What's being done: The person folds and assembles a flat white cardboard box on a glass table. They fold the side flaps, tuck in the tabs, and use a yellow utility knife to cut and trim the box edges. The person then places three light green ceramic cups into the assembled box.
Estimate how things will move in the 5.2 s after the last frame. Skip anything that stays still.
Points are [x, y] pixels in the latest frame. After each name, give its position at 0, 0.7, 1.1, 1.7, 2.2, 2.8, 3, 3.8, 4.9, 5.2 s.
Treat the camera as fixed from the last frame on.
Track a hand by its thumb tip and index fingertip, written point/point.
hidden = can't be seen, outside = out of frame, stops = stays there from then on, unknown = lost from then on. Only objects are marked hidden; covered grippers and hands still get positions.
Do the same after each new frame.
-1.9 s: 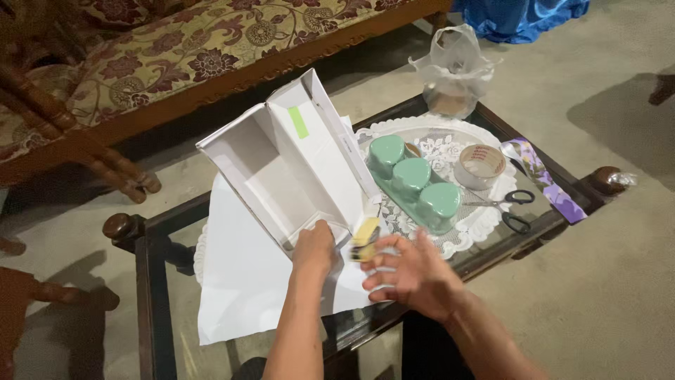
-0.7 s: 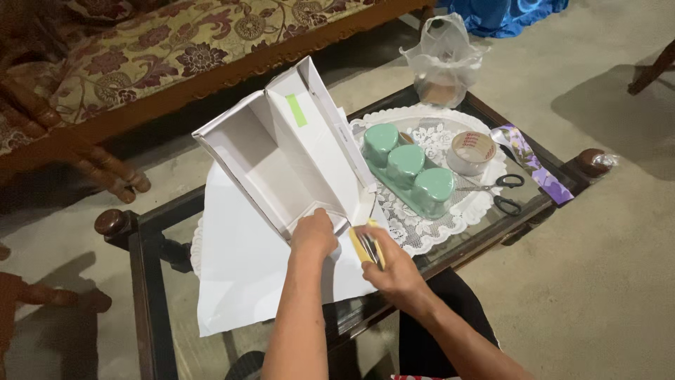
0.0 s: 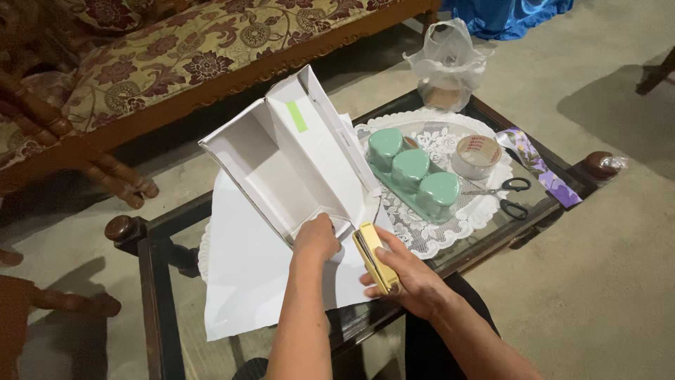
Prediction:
white cardboard shoe box: [292, 161] [292, 162] [292, 161] [290, 160] [290, 160] [293, 155] [287, 161] [291, 164] [353, 148] [371, 154]
yellow stapler: [376, 259] [365, 249] [356, 238] [347, 229] [355, 221] [335, 221] [330, 218] [327, 221] [340, 226] [353, 232]
left hand: [334, 247]/[328, 230] [331, 245]/[328, 232] [335, 246]/[318, 220] [336, 249]/[308, 207] [327, 244]/[307, 203] [332, 245]/[304, 204] [332, 244]/[304, 205] [320, 243]/[315, 218] [315, 236]/[297, 222] [321, 240]/[283, 223]
right hand: [380, 248]/[374, 234] [370, 265]/[371, 237] [356, 252]/[362, 232] [345, 242]/[355, 224] [364, 228]/[362, 211] [342, 234]/[340, 210] [337, 231]/[335, 210] [340, 233]/[335, 221] [340, 251]/[352, 227] [363, 228]/[361, 236]

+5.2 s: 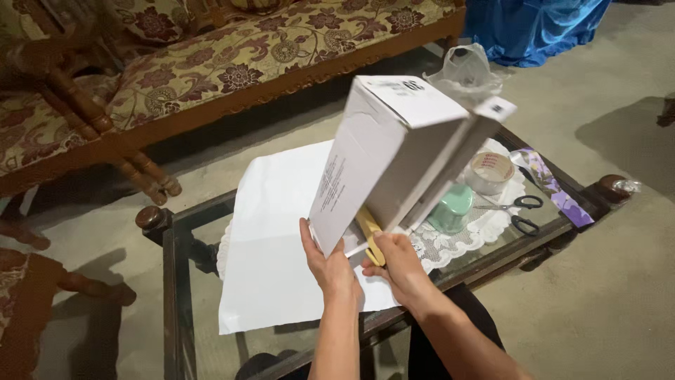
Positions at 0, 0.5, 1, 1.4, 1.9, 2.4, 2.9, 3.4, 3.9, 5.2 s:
white cardboard shoe box: [392, 164] [405, 165] [336, 162] [341, 178] [324, 194] [331, 209] [295, 247] [275, 244] [283, 241] [277, 189]
yellow stapler: [370, 236] [382, 244] [350, 220] hidden hidden hidden hidden [312, 254] [311, 257] hidden
left hand: [340, 241]/[305, 224] [326, 272]/[311, 215] [304, 217]/[310, 220] [308, 226]/[317, 229] [310, 240]/[316, 233] [315, 252]/[319, 247] [277, 275]/[280, 267] [264, 288]/[267, 278] [259, 295]/[261, 284] [288, 224]/[298, 209]
right hand: [380, 233]/[378, 241] [375, 224]/[385, 231] [355, 227]/[371, 224] [353, 230]/[361, 227] [352, 226]/[367, 231] [345, 241]/[354, 251] [329, 247]/[334, 257] [319, 261]/[319, 256] [311, 265]/[326, 260] [296, 220]/[294, 225]

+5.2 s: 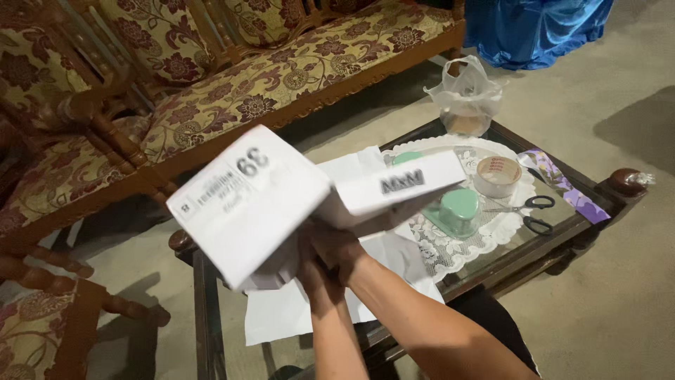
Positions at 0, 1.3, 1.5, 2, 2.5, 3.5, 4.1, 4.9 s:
white cardboard shoe box: [290, 206] [346, 183] [343, 176] [306, 197] [298, 218] stops
yellow stapler: hidden [354, 250] [367, 233] [350, 233] [340, 241] [321, 303] [278, 313] [278, 313]
left hand: [301, 239]/[311, 224] [288, 239]/[287, 228] [291, 239]/[301, 237] [306, 254]/[312, 252] [290, 269]/[299, 277] [267, 293]/[266, 252] [283, 291]/[278, 279] [281, 282]/[283, 278]
right hand: [309, 235]/[308, 239] [351, 267]/[359, 255] [355, 247]/[364, 234] [344, 247]/[351, 219] [338, 254]/[345, 227] [361, 308]/[350, 271] [330, 288]/[336, 275] [307, 277]/[299, 266]

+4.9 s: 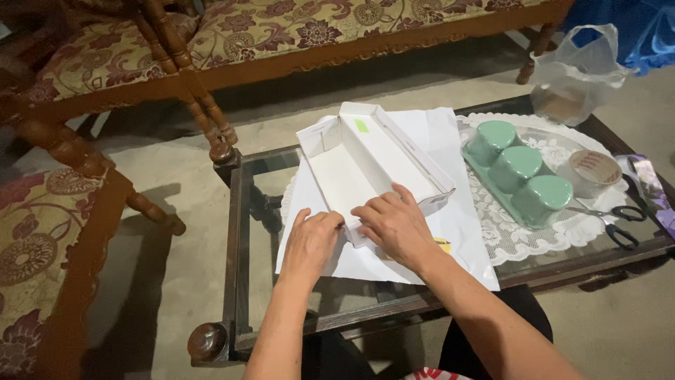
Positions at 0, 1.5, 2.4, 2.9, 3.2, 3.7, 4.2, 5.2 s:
white cardboard shoe box: [369, 169] [376, 169] [375, 168] [372, 166] [369, 167] [372, 166] [375, 162] [324, 150]
left hand: [336, 226]/[338, 223] [364, 208]/[353, 200] [349, 238]/[341, 228] [344, 232]/[344, 220] [344, 224]/[341, 223] [338, 222]/[339, 221] [356, 211]/[356, 210] [367, 219]/[360, 202]
right hand: [365, 229]/[360, 215] [385, 231]/[374, 176] [371, 218]/[370, 214] [369, 212]/[374, 207] [368, 216]/[369, 210] [365, 216]/[366, 213] [363, 210]/[364, 208] [393, 203]/[393, 170]

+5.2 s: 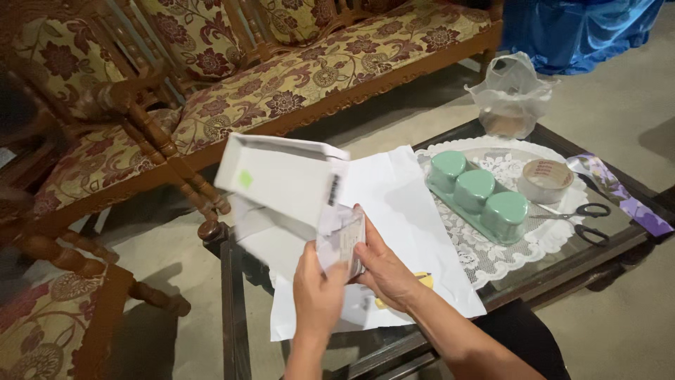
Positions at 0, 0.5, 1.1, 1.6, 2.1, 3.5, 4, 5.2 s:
white cardboard shoe box: [290, 206] [305, 224] [306, 237] [317, 227] [320, 229] [311, 237] stops
left hand: [338, 263]/[330, 248] [333, 264]/[331, 245] [345, 271]/[347, 254] [345, 267]/[341, 265] [342, 284]/[340, 280] [306, 308]/[298, 296] [307, 302]/[304, 300] [316, 289]/[316, 289]
right hand: [359, 244]/[358, 211] [362, 248]/[348, 216] [359, 254]/[357, 242] [354, 261]/[359, 262] [348, 280]/[357, 277] [343, 272]/[337, 269] [337, 278]/[333, 272] [335, 281]/[329, 282]

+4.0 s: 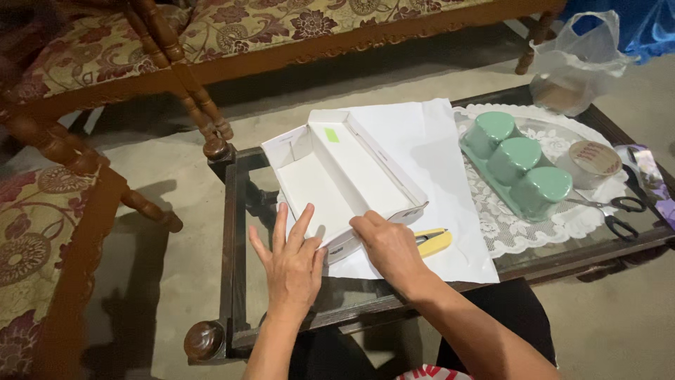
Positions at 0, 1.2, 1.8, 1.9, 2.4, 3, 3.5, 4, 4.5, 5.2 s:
yellow stapler: [427, 243] [427, 243] [418, 248] [419, 249] [416, 251] [368, 233] [363, 246] [370, 232] [371, 228] [376, 216]
left hand: [324, 250]/[322, 247] [337, 239]/[337, 239] [343, 238]/[342, 238] [344, 238]/[342, 239] [343, 239]/[340, 243] [342, 239]/[340, 243] [341, 239]/[339, 242] [340, 237]/[339, 239] [339, 236]/[338, 236] [381, 246]/[362, 225]
right hand: [359, 232]/[356, 225] [358, 235]/[351, 234] [441, 252]/[423, 225] [435, 261]/[417, 226] [431, 266]/[417, 230] [386, 226]/[380, 220] [366, 238]/[349, 226] [370, 217]/[349, 206] [373, 230]/[347, 209] [376, 229]/[360, 187]

